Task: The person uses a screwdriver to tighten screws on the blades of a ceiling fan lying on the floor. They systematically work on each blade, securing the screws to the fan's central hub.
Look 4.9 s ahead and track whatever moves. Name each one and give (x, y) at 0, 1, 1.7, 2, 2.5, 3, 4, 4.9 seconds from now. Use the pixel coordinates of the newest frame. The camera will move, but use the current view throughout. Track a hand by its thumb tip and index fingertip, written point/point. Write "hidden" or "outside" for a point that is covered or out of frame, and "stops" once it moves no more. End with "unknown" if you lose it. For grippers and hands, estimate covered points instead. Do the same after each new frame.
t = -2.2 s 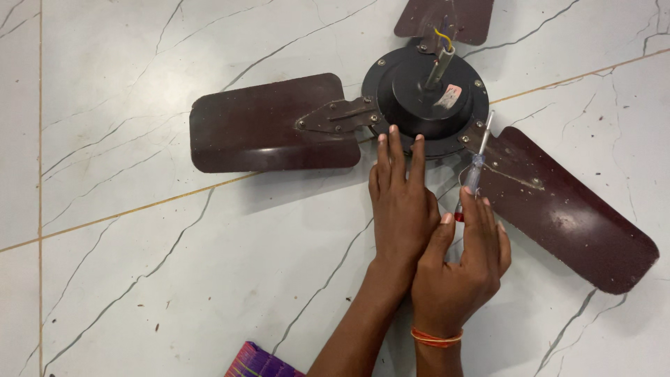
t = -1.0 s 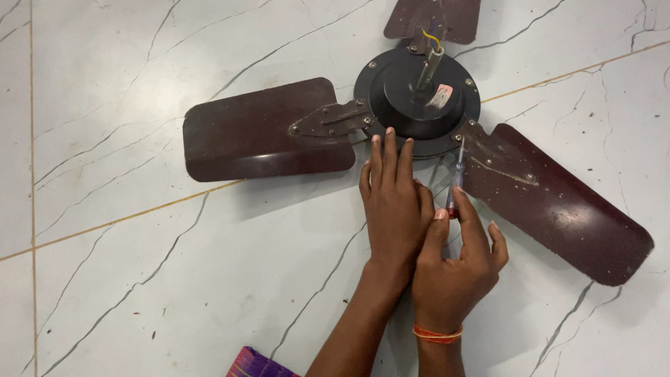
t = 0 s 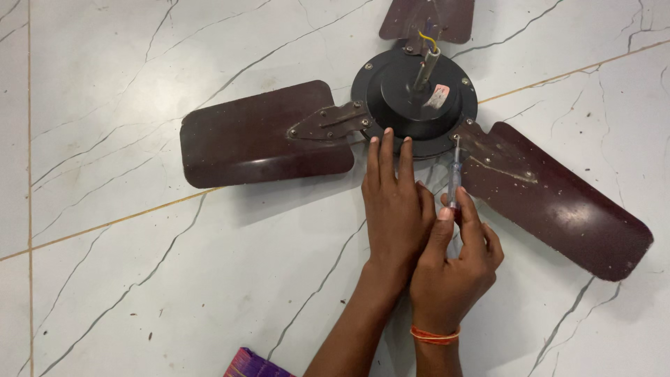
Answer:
clear screwdriver with red cap: (455, 176) (446, 185) (451, 187) (451, 187) (444, 185) stops
right hand: (444, 216)/(456, 197) (477, 217)/(471, 194) (480, 218)/(470, 202) (486, 217)/(473, 201) (477, 217)/(466, 201) (466, 214)/(454, 201) (470, 217)/(461, 200) (473, 219)/(465, 202)

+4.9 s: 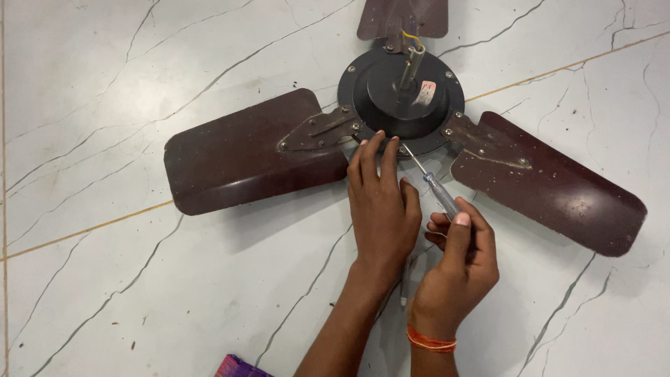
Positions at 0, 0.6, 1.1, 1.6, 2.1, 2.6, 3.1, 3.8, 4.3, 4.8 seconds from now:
clear screwdriver with red cap: (432, 183) (434, 185) (430, 188) (428, 188) (425, 188) (415, 192) (422, 190) (422, 187) (414, 198) (404, 200)
left hand: (402, 182)/(392, 143) (401, 183)/(392, 141) (402, 184)/(393, 143) (402, 185)/(396, 145) (403, 185)/(395, 146) (403, 182)/(393, 147) (400, 186)/(395, 148) (405, 185)/(399, 143) (389, 181)/(387, 139) (363, 168)/(354, 127)
right hand: (464, 217)/(456, 201) (458, 216)/(457, 201) (449, 216)/(451, 202) (444, 216)/(452, 202) (433, 214)/(443, 197) (410, 214)/(429, 203) (430, 213)/(439, 203) (454, 213)/(447, 199) (445, 210)/(431, 201) (441, 210)/(423, 204)

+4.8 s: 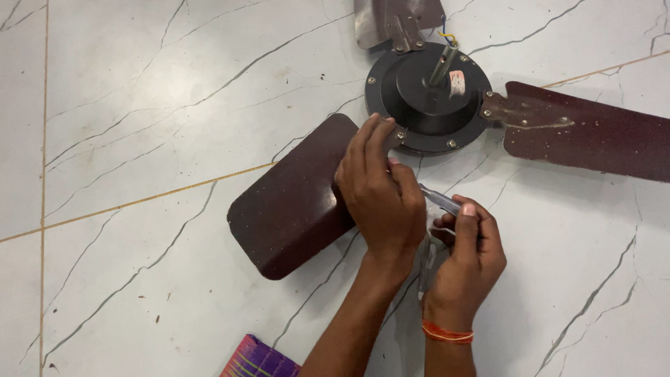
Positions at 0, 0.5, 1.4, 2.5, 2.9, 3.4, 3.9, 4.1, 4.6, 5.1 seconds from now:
clear screwdriver with red cap: (432, 196) (429, 196) (428, 197) (470, 183) (469, 185) (451, 185) (445, 186) (445, 185) (447, 184) (452, 182)
left hand: (396, 162)/(388, 122) (389, 154)/(373, 122) (398, 160)/(385, 126) (413, 175)/(401, 136) (415, 178)/(404, 139) (415, 179)/(391, 134) stops
right hand: (471, 206)/(452, 200) (458, 207)/(454, 200) (440, 205)/(444, 204) (472, 203)/(492, 202) (469, 205)/(490, 202) (456, 203)/(475, 201) (454, 203)/(470, 200) (456, 202)/(472, 199) stops

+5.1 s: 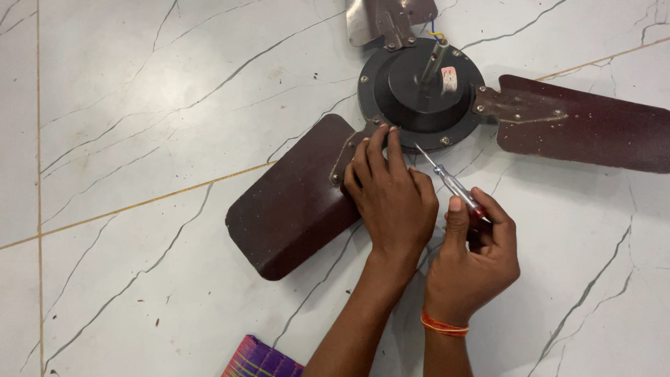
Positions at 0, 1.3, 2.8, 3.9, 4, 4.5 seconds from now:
three-bladed brown ceiling fan: (422, 94) (420, 109) (427, 89) stops
clear screwdriver with red cap: (449, 180) (450, 192) (484, 202) (461, 218) (460, 217) (488, 204)
left hand: (415, 173)/(390, 134) (410, 187)/(390, 152) (401, 228)/(404, 171) (396, 233)/(408, 180) (397, 232)/(406, 180) (392, 228)/(400, 171)
right hand: (456, 200)/(473, 194) (455, 203)/(472, 202) (514, 207)/(524, 206) (470, 221)/(487, 206) (468, 221)/(485, 204) (525, 205)/(522, 196)

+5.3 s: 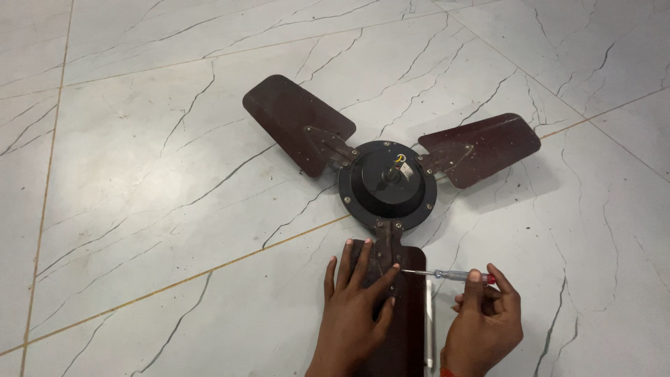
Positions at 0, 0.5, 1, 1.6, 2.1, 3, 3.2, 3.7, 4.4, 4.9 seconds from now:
left hand: (390, 301)/(397, 268) (390, 305)/(396, 269) (390, 301)/(396, 267) (382, 298)/(393, 264) stops
right hand: (473, 272)/(486, 271) (477, 278)/(490, 264) (474, 273)/(481, 276) (470, 272)/(484, 267) (470, 271)/(490, 258) (467, 268)/(490, 259) (467, 272)/(501, 261) (470, 281)/(506, 265) (471, 272)/(503, 255) (473, 273)/(504, 253)

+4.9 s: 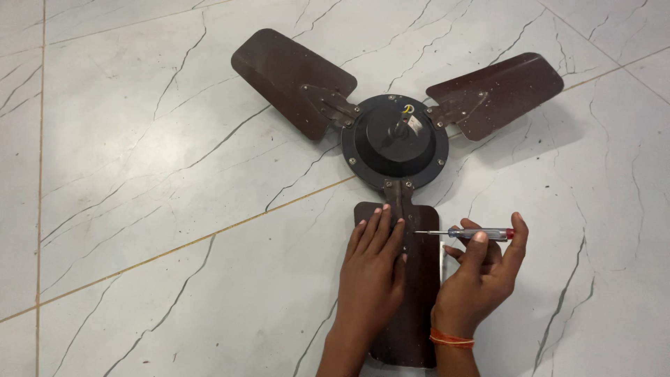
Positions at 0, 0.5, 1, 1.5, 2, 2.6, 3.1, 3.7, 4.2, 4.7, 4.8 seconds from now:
right hand: (482, 235)/(517, 213) (480, 231)/(518, 216) (478, 230)/(517, 216) (484, 235)/(523, 218) (482, 234)/(521, 216) (492, 245)/(523, 217) (488, 235)/(517, 218) (480, 229)/(505, 223) (482, 230)/(502, 224) (479, 234)/(513, 222) (475, 233)/(504, 226)

